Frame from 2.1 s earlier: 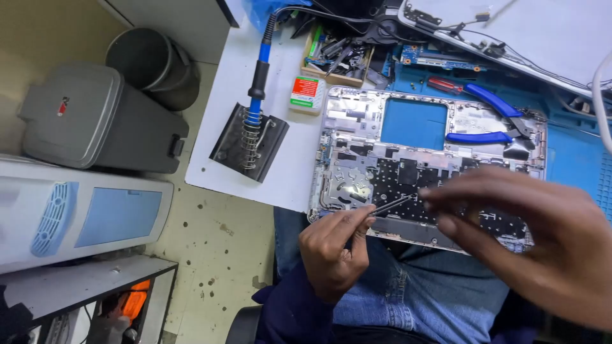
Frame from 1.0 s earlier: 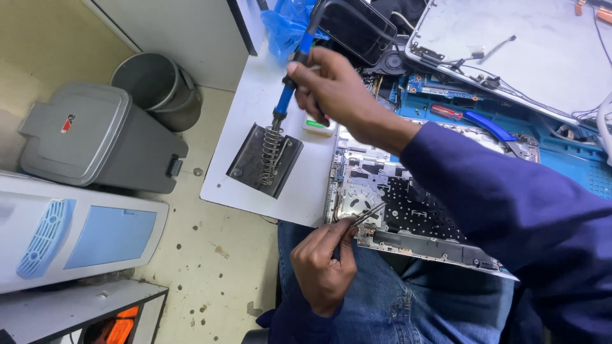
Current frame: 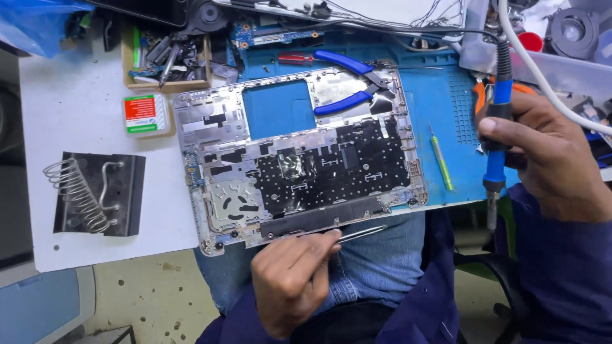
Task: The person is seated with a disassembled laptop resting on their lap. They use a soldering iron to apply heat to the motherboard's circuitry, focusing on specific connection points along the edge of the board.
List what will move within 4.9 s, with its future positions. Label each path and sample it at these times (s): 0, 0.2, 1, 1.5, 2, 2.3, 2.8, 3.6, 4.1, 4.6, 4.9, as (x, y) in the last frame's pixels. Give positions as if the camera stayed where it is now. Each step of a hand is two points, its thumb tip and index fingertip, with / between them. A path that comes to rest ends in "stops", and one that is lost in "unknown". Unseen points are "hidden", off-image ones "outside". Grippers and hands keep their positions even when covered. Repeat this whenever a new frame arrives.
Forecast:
blue soldering iron: (496, 148) (486, 150) (437, 175) (449, 131) (443, 138) (442, 137) (441, 139) (441, 145) (441, 146) (440, 147) (447, 144)
metal tweezers: (356, 234) (384, 220) (337, 209) (360, 201) stops
laptop palmrest chassis: (298, 158) (298, 158) (275, 154) (267, 152) stops
left hand: (329, 238)/(341, 235) (354, 221)/(368, 217) (305, 216)/(321, 207) (338, 205)/(347, 200) (330, 201)/(345, 194) stops
right hand: (480, 123)/(479, 127) (468, 141)/(470, 151) (430, 168)/(428, 179) (447, 119)/(440, 132) (448, 122)/(440, 137) (445, 122)/(438, 138) (445, 122)/(440, 140) (445, 125)/(438, 139) (445, 125)/(441, 138) (444, 125)/(439, 139) (459, 118)/(448, 132)

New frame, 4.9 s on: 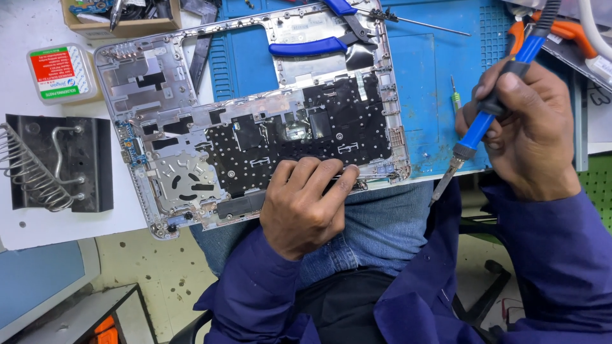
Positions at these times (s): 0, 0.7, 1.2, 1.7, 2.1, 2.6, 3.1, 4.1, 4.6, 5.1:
blue soldering iron: (488, 113) (496, 101) (492, 133) (492, 128) (470, 159) (354, 112) outside outside (491, 63) hidden
left hand: (336, 179)/(352, 169) (336, 177)/(351, 169) (336, 175)/(349, 167) (332, 180)/(347, 169) (331, 184)/(346, 172) (332, 196)/(347, 179) (333, 193)/(348, 179) (333, 194)/(347, 181) (340, 190)/(350, 182) (331, 190)/(351, 173)
right hand: (501, 79)/(482, 96) (521, 60)/(502, 62) (495, 107)/(495, 95) (478, 117)/(479, 103) (454, 190)/(441, 154) (343, 141)/(361, 121) unknown

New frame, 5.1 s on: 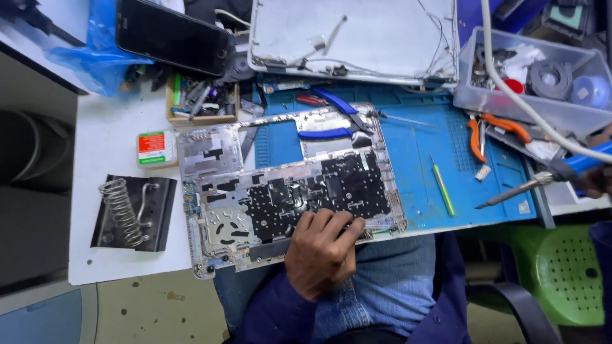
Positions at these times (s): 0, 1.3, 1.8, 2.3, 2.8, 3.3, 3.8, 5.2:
blue soldering iron: hidden (445, 226) (450, 240) (452, 243) (452, 246) (476, 205) (477, 187) (465, 190)
metal tweezers: (374, 226) (387, 222) (389, 231) (388, 234) (388, 235) (371, 223) (370, 220) (365, 213)
left hand: (343, 235)/(359, 220) (364, 226)/(365, 219) (369, 232)/(371, 228) (371, 235)/(372, 230) (372, 236)/(372, 233) (350, 223)/(356, 218) (345, 228)/(358, 217) (344, 218)/(352, 209)

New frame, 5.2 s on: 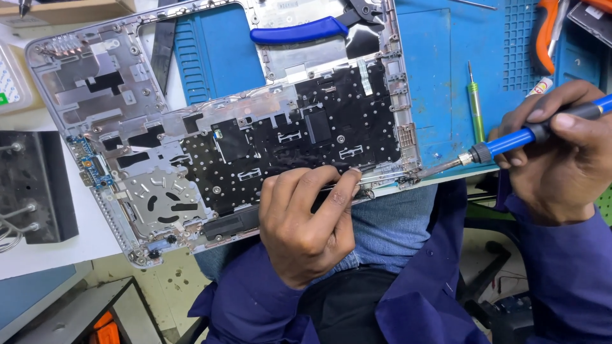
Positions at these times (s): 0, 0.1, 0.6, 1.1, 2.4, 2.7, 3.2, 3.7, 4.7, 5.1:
blue soldering iron: (531, 135) (531, 134) (531, 135) (530, 134) (528, 137) (548, 128) (540, 124) (539, 137) (533, 143) (534, 141)
metal tweezers: (375, 179) (375, 177) (374, 179) (373, 178) (373, 178) (392, 198) (413, 169) (391, 216) (373, 188) (376, 186)
left hand: (342, 185)/(356, 174) (341, 186)/(356, 173) (341, 187)/(356, 173) (341, 186)/(355, 173) (344, 184)/(356, 174) (354, 197)/(367, 190) (359, 169)/(382, 161) (349, 214)/(360, 209) (345, 187)/(355, 180) (346, 184)/(355, 177)
right hand: (552, 117)/(535, 126) (551, 115)/(535, 125) (553, 117)/(535, 126) (550, 116)/(533, 124) (547, 118)/(532, 126) (569, 108)/(547, 117) (562, 106)/(544, 113) (564, 120)/(549, 123) (556, 126)/(540, 128) (553, 125)/(538, 128)

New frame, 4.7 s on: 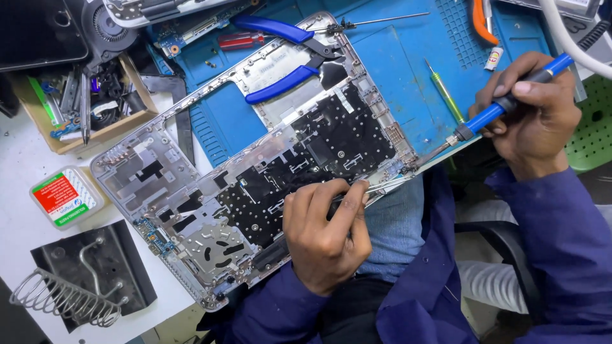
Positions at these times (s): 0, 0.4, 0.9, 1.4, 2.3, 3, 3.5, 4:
blue soldering iron: (501, 106) (501, 104) (499, 108) (514, 106) (513, 99) (512, 101) (513, 99) (505, 89)
metal tweezers: (381, 185) (382, 183) (382, 183) (395, 181) (385, 176) stops
right hand: (513, 88)/(503, 92) (511, 87)/(502, 92) (510, 91)/(500, 96) (532, 79)/(518, 91) (531, 71)/(519, 84) (531, 71)/(517, 84) (531, 71)/(517, 83) (542, 52)/(509, 70)

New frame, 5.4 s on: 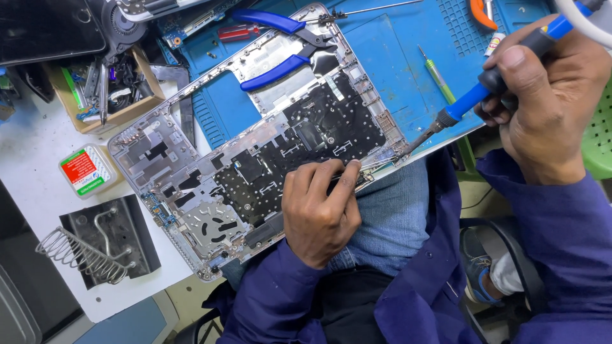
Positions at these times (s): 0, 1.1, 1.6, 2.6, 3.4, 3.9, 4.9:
blue soldering iron: (488, 86) (483, 95) (484, 98) stops
right hand: (508, 42)/(496, 62) (501, 52)/(504, 67) (501, 56)/(509, 68) (503, 61)/(512, 66) stops

